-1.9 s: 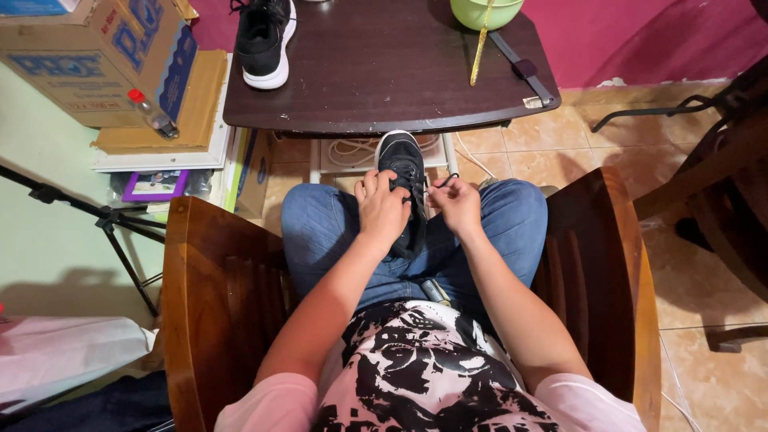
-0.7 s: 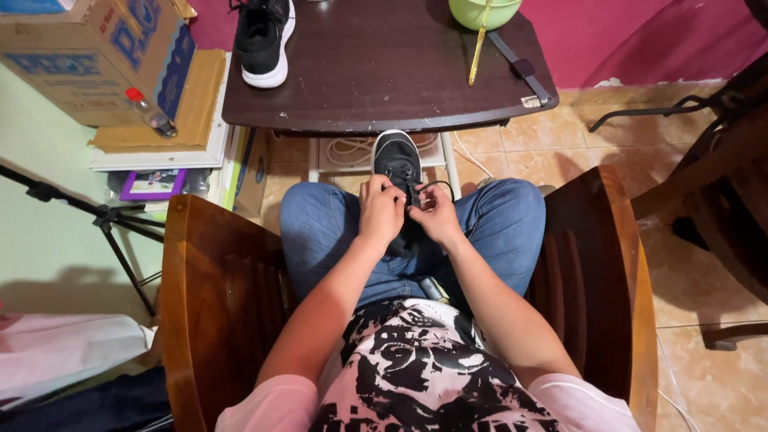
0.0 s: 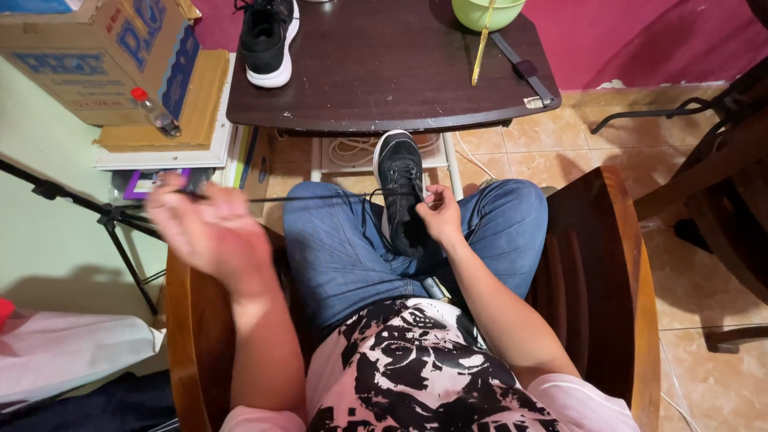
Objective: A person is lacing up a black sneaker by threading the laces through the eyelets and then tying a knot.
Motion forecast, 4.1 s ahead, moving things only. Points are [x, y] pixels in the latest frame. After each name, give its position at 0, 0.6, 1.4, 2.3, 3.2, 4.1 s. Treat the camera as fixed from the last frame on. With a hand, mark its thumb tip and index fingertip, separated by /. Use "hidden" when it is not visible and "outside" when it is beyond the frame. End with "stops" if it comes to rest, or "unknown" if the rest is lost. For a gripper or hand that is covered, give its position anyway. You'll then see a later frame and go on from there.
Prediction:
black shoelace: [348, 196] [406, 187] [388, 195] [336, 184] [338, 195] [374, 205]
left hand: [159, 196]/[175, 187] [404, 208]/[390, 198] [393, 206]/[386, 210] [247, 173]/[250, 186] [352, 191]/[360, 187] [368, 189]/[374, 189]
right hand: [419, 205]/[428, 189] [415, 202]/[422, 196] [418, 202]/[423, 204] [407, 217]/[426, 202] [383, 267]/[377, 259] [411, 214]/[403, 199]

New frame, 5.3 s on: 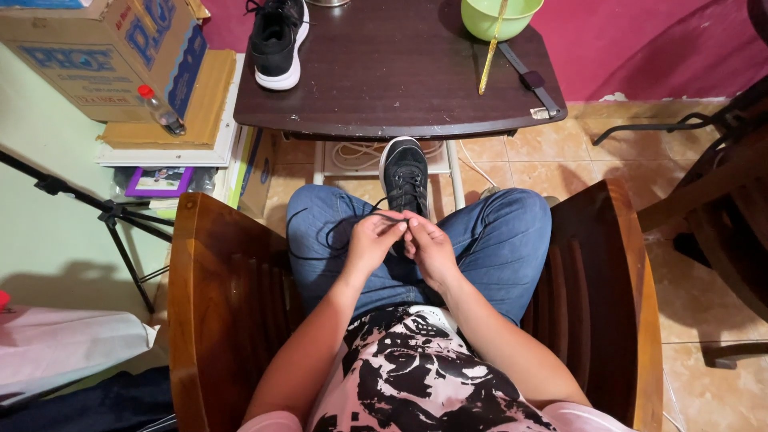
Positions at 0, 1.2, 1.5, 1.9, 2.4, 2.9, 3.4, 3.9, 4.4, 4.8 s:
black shoelace: [377, 214] [380, 193] [379, 194] [379, 192] [384, 191] [396, 194] [404, 195] [449, 197] [447, 203] [407, 199]
left hand: [408, 226]/[404, 215] [398, 204]/[395, 201] [398, 204]/[394, 199] [398, 201]/[395, 197] [407, 214]/[394, 197] [405, 213]/[392, 198] [403, 213]/[392, 198] [397, 211]/[384, 195] [398, 213]/[385, 199] [404, 215]/[396, 212]
right hand: [412, 220]/[405, 211] [406, 208]/[399, 200] [406, 205]/[399, 201] [408, 213]/[402, 206] [415, 199]/[421, 197] [406, 208]/[404, 202] [412, 211]/[408, 213] [607, 195]/[601, 187] [675, 202]/[667, 197] [413, 223]/[421, 193]

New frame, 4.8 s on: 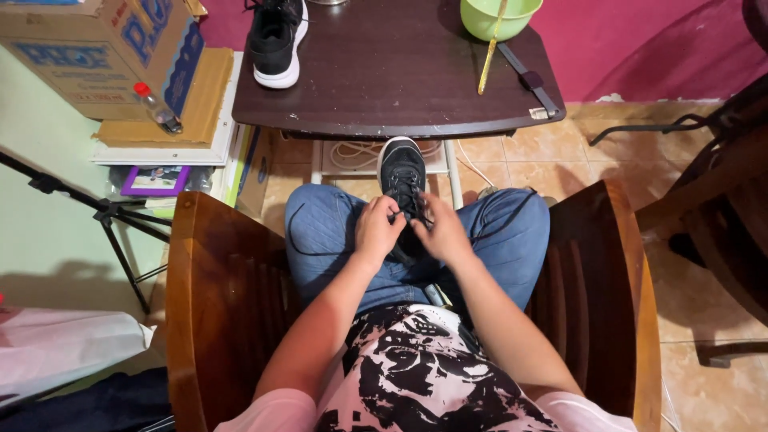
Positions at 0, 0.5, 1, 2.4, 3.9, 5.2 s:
black shoelace: [406, 199] [416, 212] [417, 209] [424, 204] [443, 204] [433, 201]
left hand: [402, 214]/[394, 211] [397, 210]/[387, 214] [394, 210]/[385, 214] [403, 219]/[381, 198] [407, 235]/[386, 202] [426, 220]/[417, 205]
right hand: [411, 223]/[419, 193] [428, 219]/[427, 216] [436, 215]/[434, 212] [441, 202]/[442, 210] [539, 167]/[526, 174] [422, 208]/[420, 203]

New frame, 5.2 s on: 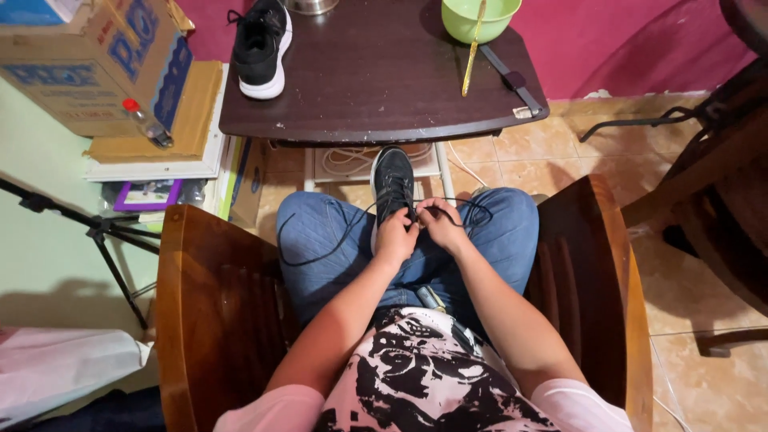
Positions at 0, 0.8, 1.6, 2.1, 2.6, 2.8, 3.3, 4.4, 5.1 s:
black shoelace: [425, 204] [420, 214] [425, 207] [424, 208] [415, 209] [415, 208] [411, 215] [408, 210] [400, 209]
left hand: [418, 224]/[409, 209] [409, 239]/[405, 226] [419, 223]/[408, 212] [421, 228]/[409, 211] [410, 219]/[406, 220] [404, 223]/[404, 221] [413, 274]/[405, 275] [412, 225]/[405, 228] [412, 238]/[399, 220]
right hand: [414, 212]/[412, 207] [417, 217]/[409, 213] [424, 208]/[428, 197] [421, 211]/[424, 199] [410, 220]/[418, 203] [408, 228]/[417, 206] [415, 227]/[422, 213] [409, 232]/[423, 222] [409, 232]/[422, 222]

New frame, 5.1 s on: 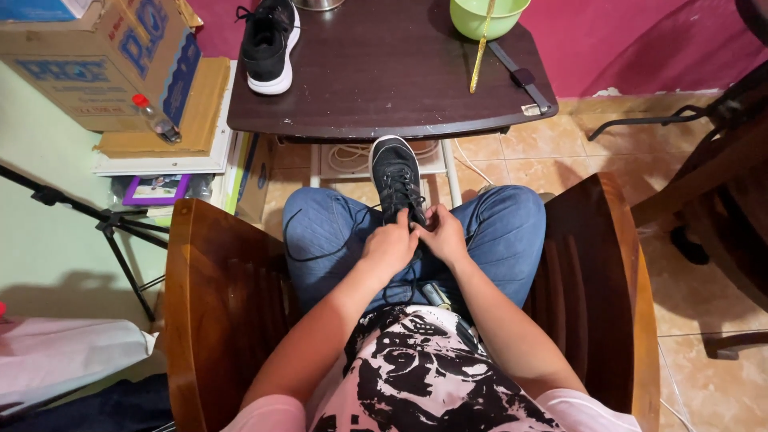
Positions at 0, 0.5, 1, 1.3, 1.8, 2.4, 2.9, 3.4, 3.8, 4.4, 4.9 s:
black shoelace: [404, 204] [404, 207] [398, 213] [397, 211] [407, 200] [379, 212] [392, 201] [383, 196] [390, 204] [379, 200] [381, 201]
left hand: [417, 233]/[404, 214] [414, 240]/[408, 236] [410, 263]/[407, 255] [402, 246]/[390, 239] [400, 228]/[385, 207] [362, 216]/[353, 230] [390, 210]/[394, 196] [391, 208]/[406, 210] [408, 246]/[407, 220] [388, 204]/[382, 198] [390, 206]/[384, 203]
right hand: [413, 227]/[427, 217] [415, 223]/[428, 215] [417, 226]/[427, 217] [419, 227]/[428, 220] [415, 229]/[428, 225] [410, 231]/[428, 214] [366, 272]/[361, 256] [407, 219]/[400, 236] [402, 216]/[394, 229] [407, 234]/[405, 221] [401, 225]/[401, 211]

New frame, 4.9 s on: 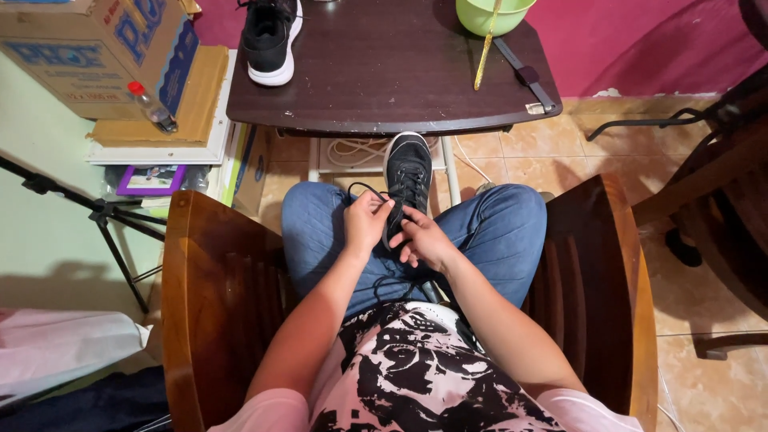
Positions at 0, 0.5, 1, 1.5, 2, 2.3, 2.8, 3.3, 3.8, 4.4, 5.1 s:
black shoelace: [383, 197] [389, 198] [412, 212] [422, 209] [408, 196] [409, 200] [422, 209] [408, 202] [408, 202] [420, 215] [413, 201]
left hand: [392, 203]/[386, 199] [400, 207]/[396, 204] [397, 223]/[389, 205] [398, 221]/[386, 200] [404, 220]/[388, 219] [401, 220]/[385, 220] [396, 217]/[385, 222] [401, 221]/[385, 213] [395, 222]/[382, 205] [400, 247]/[385, 252] [344, 185]/[354, 197]
right hand: [403, 221]/[402, 208] [402, 215]/[394, 215] [449, 226]/[434, 227] [550, 173]/[594, 156] [410, 209]/[413, 203] [412, 209]/[411, 206] [443, 206]/[439, 211] [409, 235]/[427, 215] [422, 229]/[424, 209] [453, 221]/[452, 222] [553, 173]/[533, 161]

